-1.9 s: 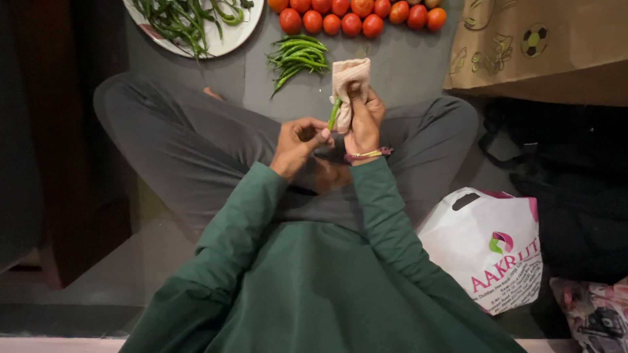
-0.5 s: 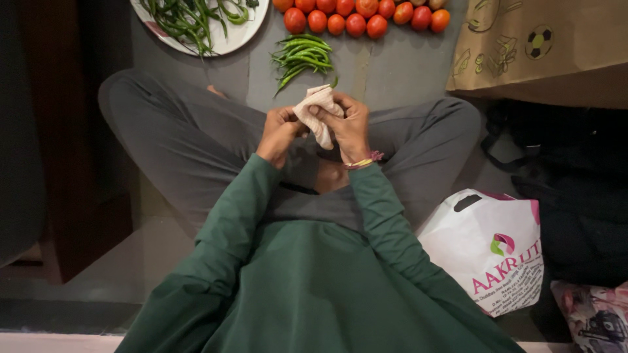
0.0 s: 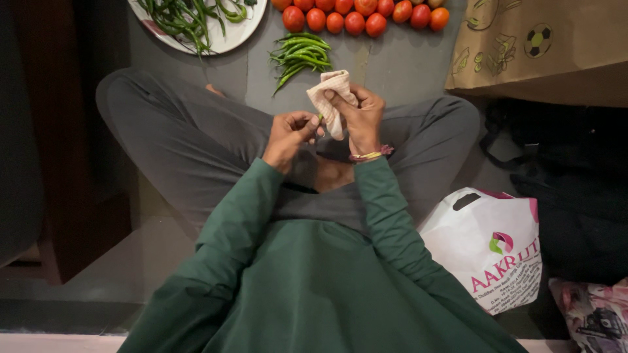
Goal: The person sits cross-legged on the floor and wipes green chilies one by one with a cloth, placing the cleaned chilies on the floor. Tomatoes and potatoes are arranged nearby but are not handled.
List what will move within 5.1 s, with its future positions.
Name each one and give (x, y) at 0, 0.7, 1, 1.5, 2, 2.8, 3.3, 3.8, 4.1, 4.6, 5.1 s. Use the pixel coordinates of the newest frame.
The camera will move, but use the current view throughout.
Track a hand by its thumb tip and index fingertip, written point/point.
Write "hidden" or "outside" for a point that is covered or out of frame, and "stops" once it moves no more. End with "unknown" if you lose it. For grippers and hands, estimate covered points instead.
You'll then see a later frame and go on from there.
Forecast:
pale checked cloth: (331, 99) (343, 87) (349, 83) (376, 76) (326, 112) (336, 96) (372, 75) (308, 108) (317, 108) (306, 126) (318, 126)
green chili: (321, 117) (329, 107) (332, 107) (331, 101) (332, 82) (327, 93) (323, 100) (304, 77) (315, 72) (289, 101) (261, 84)
left hand: (318, 118)/(322, 122) (325, 124)/(326, 122) (325, 127)/(325, 123) (323, 129)/(323, 126) (313, 108)/(318, 103) (325, 118)/(324, 118) (318, 126)/(319, 124) (301, 117)/(298, 105) (286, 93)/(285, 90) (280, 86)/(284, 88) (242, 68)/(250, 71)
right hand: (329, 94)/(332, 85) (342, 81)/(345, 74) (348, 77)/(353, 72) (382, 68)/(381, 60) (334, 102)/(317, 97) (339, 87)/(337, 84) (379, 66)/(371, 64) (311, 102)/(307, 105) (317, 96)/(311, 99) (301, 120)/(297, 119) (312, 119)/(308, 114)

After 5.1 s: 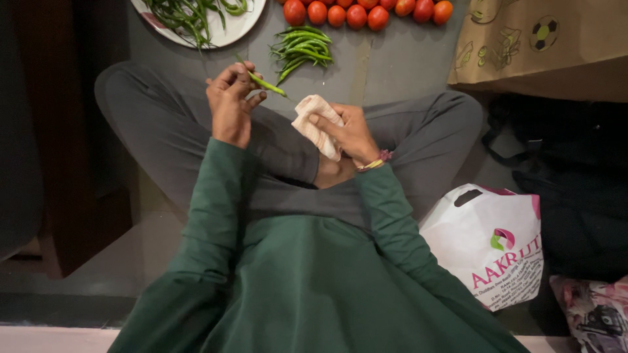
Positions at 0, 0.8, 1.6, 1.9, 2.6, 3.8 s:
pale checked cloth: (319, 125) (328, 109) (314, 134) (334, 132) (338, 125) (324, 78)
green chili: (262, 82) (281, 97) (266, 87) (274, 100) (315, 92) (305, 49)
left hand: (243, 67)/(251, 70) (268, 76)/(277, 77) (252, 63)/(264, 66) (264, 69)/(276, 75) (309, 102)/(309, 82) (289, 39)/(285, 37)
right hand: (313, 118)/(309, 113) (347, 90)/(320, 89) (307, 124)/(302, 129) (346, 95)/(341, 123) (336, 95)/(334, 95) (324, 51)/(333, 50)

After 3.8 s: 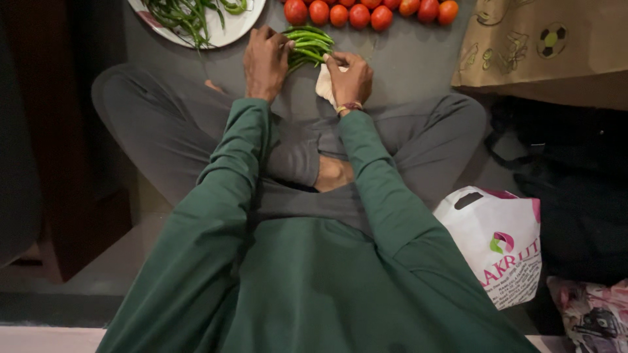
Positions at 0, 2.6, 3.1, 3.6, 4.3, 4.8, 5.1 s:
pale checked cloth: (327, 83) (374, 121) (343, 116) (328, 126) (335, 110) (341, 105) (347, 101)
curved green chili: hidden hidden (316, 90) (339, 99) (324, 130) (326, 132) (325, 126)
left hand: (291, 43)/(287, 41) outside (308, 102)/(314, 101) (313, 119)/(315, 120) (321, 124)/(326, 132) (322, 129)/(328, 140) (321, 129)/(326, 140)
right hand: (327, 56)/(336, 55) (409, 111)/(370, 96) (378, 114)/(338, 100) (326, 121)/(334, 100) (336, 105)/(348, 84) (344, 101)/(356, 86) (352, 99)/(363, 86)

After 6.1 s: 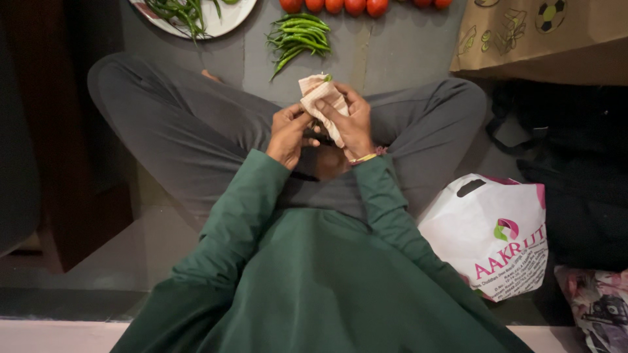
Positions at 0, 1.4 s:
pale checked cloth: (324, 104) (335, 85)
curved green chili: (326, 80) (321, 110)
right hand: (320, 101)/(327, 84) (336, 82)/(343, 69)

